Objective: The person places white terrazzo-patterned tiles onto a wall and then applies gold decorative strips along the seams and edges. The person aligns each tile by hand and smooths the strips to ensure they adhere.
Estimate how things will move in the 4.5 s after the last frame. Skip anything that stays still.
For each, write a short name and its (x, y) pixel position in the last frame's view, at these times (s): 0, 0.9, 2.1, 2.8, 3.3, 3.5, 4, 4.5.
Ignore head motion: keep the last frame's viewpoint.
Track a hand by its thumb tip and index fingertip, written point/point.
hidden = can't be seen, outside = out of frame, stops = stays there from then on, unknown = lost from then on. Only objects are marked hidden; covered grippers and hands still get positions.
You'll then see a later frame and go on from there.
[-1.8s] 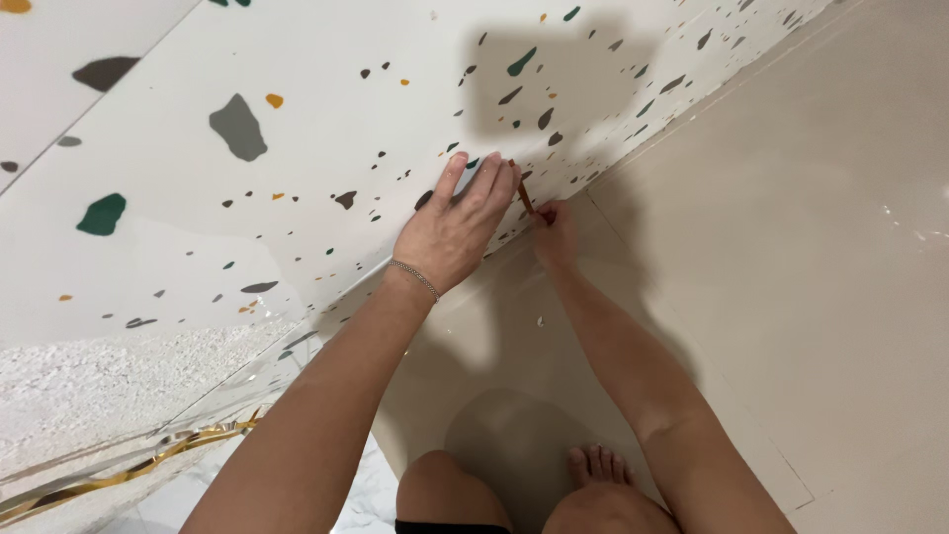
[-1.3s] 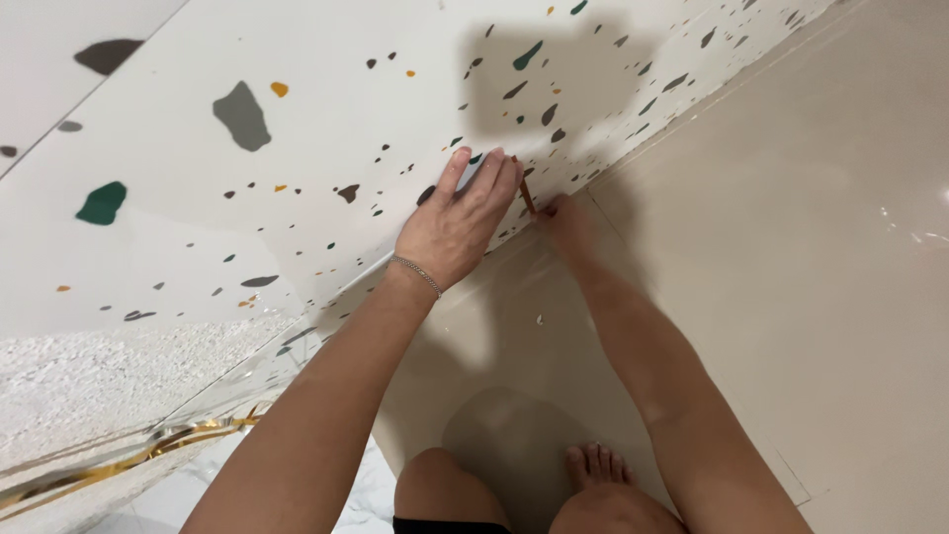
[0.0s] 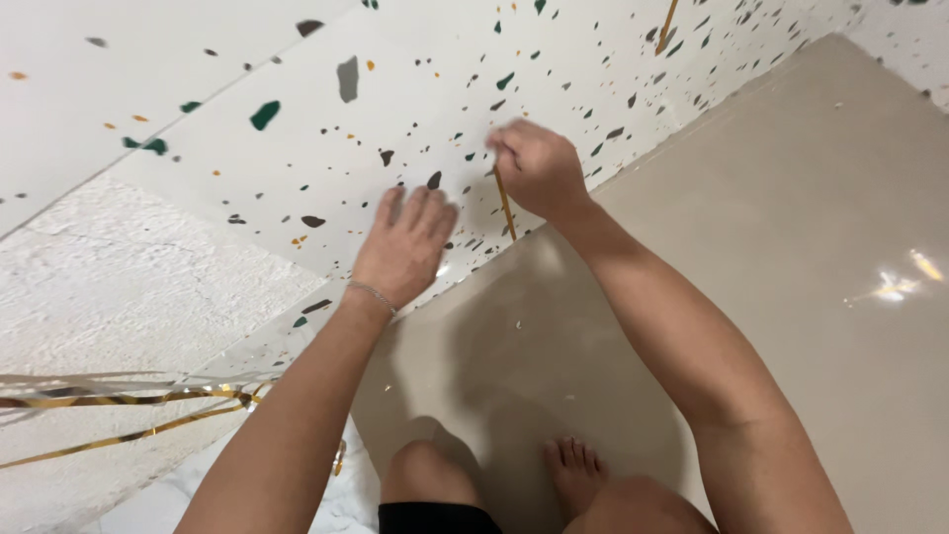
left hand: (438, 246)/(449, 204) (444, 226)/(442, 218) (321, 202)/(290, 121) (338, 152)/(291, 64) (331, 153)/(296, 64) (334, 156)/(294, 62) (333, 152)/(288, 64) (346, 286)/(334, 238)
right hand: (507, 149)/(499, 150) (527, 150)/(504, 132) (423, 138)/(408, 54) (540, 136)/(537, 109) (540, 175)/(541, 178) (542, 204)/(543, 204) (583, 189)/(587, 185) (515, 213)/(519, 204)

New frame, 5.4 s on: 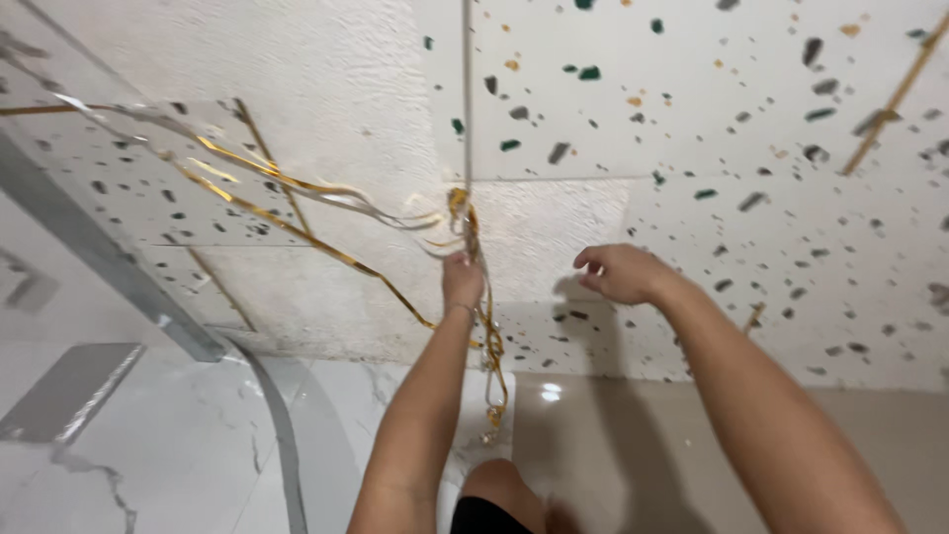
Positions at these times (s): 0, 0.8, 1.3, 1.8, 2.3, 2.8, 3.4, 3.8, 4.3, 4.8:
tangled gold decorative strips: (463, 208) (463, 208) (463, 208) (463, 208) (470, 189) (462, 198) (429, 220) (445, 222) (469, 224) (469, 227)
left hand: (477, 261)/(464, 257) (398, 250)/(384, 238) (441, 209)/(431, 193) (437, 228)/(429, 201) (431, 209)/(422, 190) (431, 222)/(417, 211) (452, 286)/(450, 273) (438, 294)/(442, 286) (466, 305)/(474, 291) (464, 304)/(470, 296)
right hand: (585, 278)/(584, 265) (526, 176)/(525, 161) (560, 176)/(547, 172) (544, 197)/(539, 186) (519, 180)/(513, 169) (493, 204)/(489, 196) (473, 233)/(464, 231) (525, 260)/(517, 255) (499, 279)/(484, 271) (501, 289)/(493, 288)

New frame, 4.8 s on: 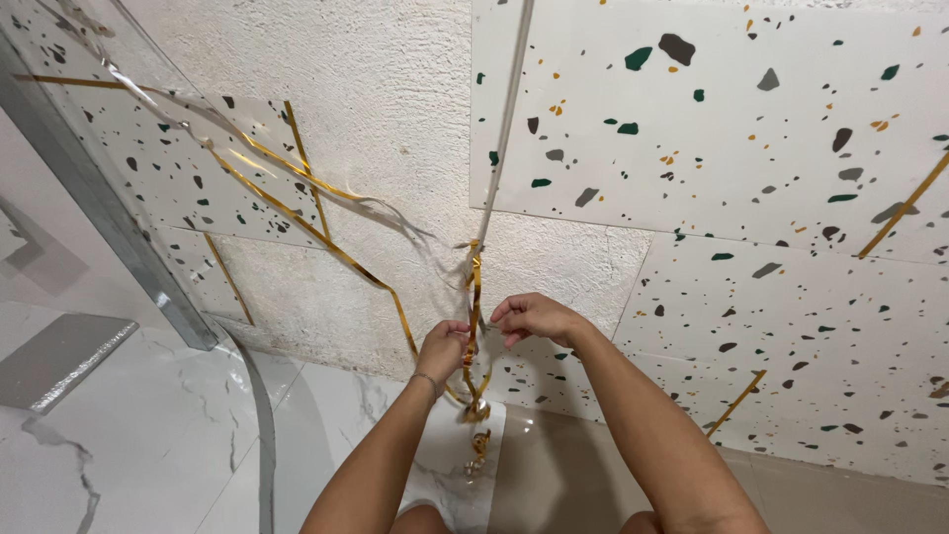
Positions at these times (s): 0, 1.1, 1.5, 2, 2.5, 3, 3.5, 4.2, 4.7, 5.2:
tangled gold decorative strips: (476, 260) (507, 249) (459, 233) (471, 236) stops
gold-edged white terrazzo tile: (200, 163) (200, 163) (200, 163) (200, 163) (200, 163) (200, 163) (200, 163) (202, 173) (194, 195) (156, 196)
left hand: (462, 336)/(469, 328) (469, 383)/(456, 371) (471, 346)/(471, 333) (438, 315)/(451, 299) (415, 315)/(414, 302) (359, 305)/(343, 281) (306, 176)/(296, 154) (257, 124)/(259, 102) (205, 167)/(214, 161) (163, 190)/(170, 175)
right hand: (503, 325)/(495, 323) (537, 333)/(537, 335) (519, 345)/(515, 346) (513, 297)/(507, 295) (520, 317)/(510, 301) (454, 328)/(440, 303) (401, 291)/(388, 270) (375, 302)/(360, 284) (335, 293)/(319, 283) (228, 210)/(232, 165)

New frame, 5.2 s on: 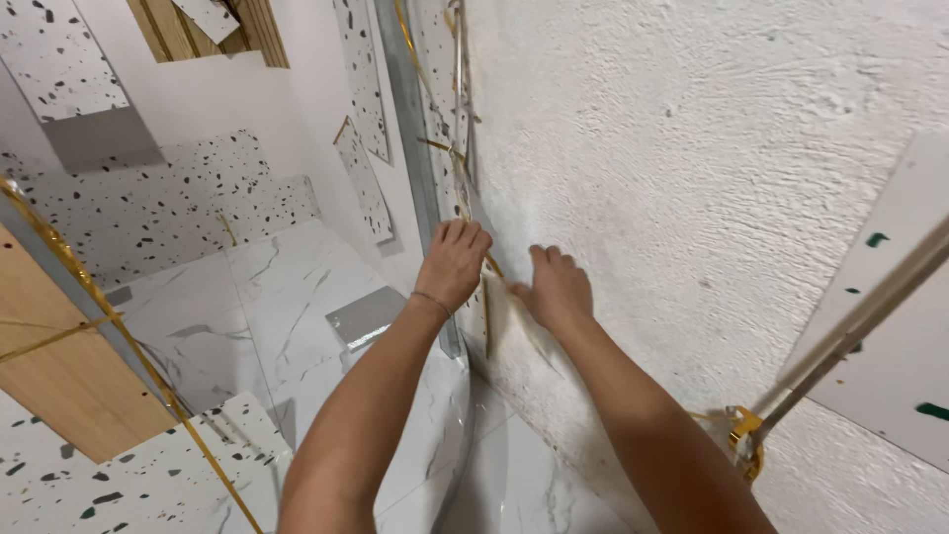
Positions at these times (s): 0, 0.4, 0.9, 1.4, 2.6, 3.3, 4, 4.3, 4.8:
tangled gold decorative strips: (744, 427) (744, 427) (714, 409) (691, 392) (657, 402) (531, 455) stops
gold-edged white terrazzo tile: (467, 245) (464, 252) (463, 264) (455, 272) (440, 276) (488, 259) (495, 263) (491, 260) (483, 250)
left hand: (473, 254)/(483, 244) (487, 262)/(486, 238) (455, 270)/(458, 261) (434, 278)/(439, 270) (420, 292)/(422, 288) (450, 272)/(436, 225) (469, 316)/(485, 321) (453, 317)/(466, 325) (447, 311)/(460, 323)
right hand: (512, 288)/(533, 248) (492, 266)/(507, 263) (485, 287)/(484, 286) (469, 295)/(470, 295) (462, 301)/(458, 302) (504, 262)/(508, 271) (504, 259)/(510, 271) (512, 258)/(520, 267) (520, 251)/(526, 260)

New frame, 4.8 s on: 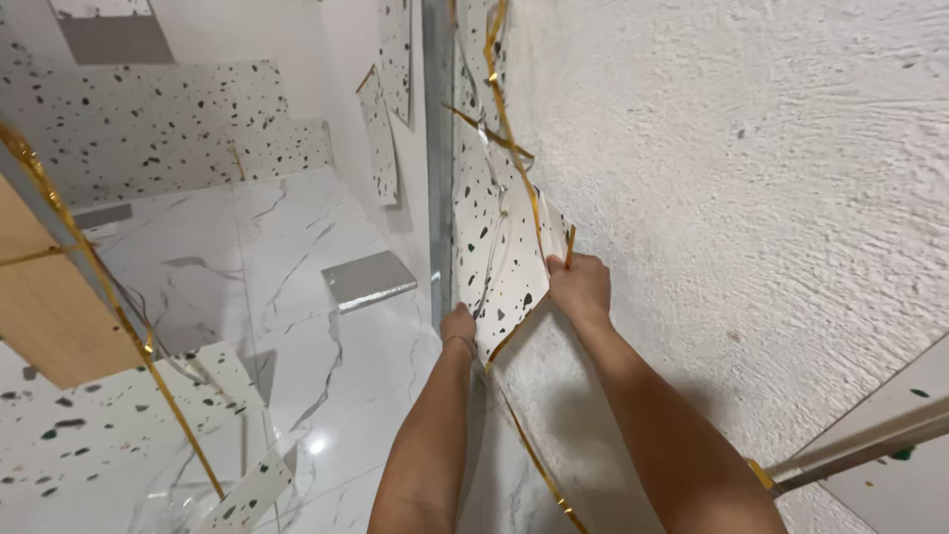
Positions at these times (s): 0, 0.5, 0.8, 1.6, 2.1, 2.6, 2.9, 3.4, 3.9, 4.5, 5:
gold-edged white terrazzo tile: (504, 245) (507, 244) (519, 237) (515, 244) (506, 253) (515, 244) (517, 247) (515, 249) (503, 248) (486, 270) (508, 259)
left hand: (458, 303)/(469, 318) (452, 299)/(458, 318) (494, 304)/(510, 321) (475, 306)/(491, 317) (459, 307)/(468, 325) (482, 309)/(497, 319) (465, 294)/(472, 309) (455, 297)/(463, 310) (457, 309)/(456, 321) (411, 309)/(419, 321) (446, 310)/(457, 322)
right hand: (550, 260)/(553, 269) (555, 256)/(561, 263) (573, 232)/(587, 243) (566, 236)/(580, 244) (554, 258)/(568, 271) (570, 237)/(587, 244) (575, 245)/(590, 257) (558, 262)/(564, 265) (546, 257)/(562, 269) (522, 302)/(521, 313) (553, 271)/(553, 285)

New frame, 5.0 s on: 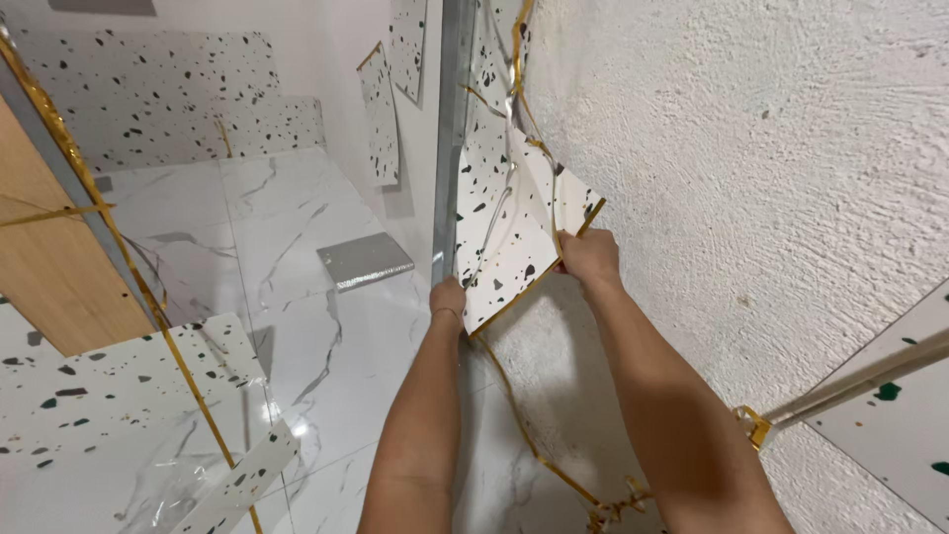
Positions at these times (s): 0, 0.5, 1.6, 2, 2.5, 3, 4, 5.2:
gold-edged white terrazzo tile: (516, 223) (519, 221) (525, 154) stops
left hand: (448, 275)/(458, 287) (446, 274)/(456, 290) (363, 361)/(384, 351) (387, 273)/(390, 275) (402, 115)/(407, 101) outside unknown
right hand: (560, 235)/(559, 250) (563, 238)/(564, 252) (644, 249)/(666, 230) (517, 196)/(521, 161) outside outside unknown

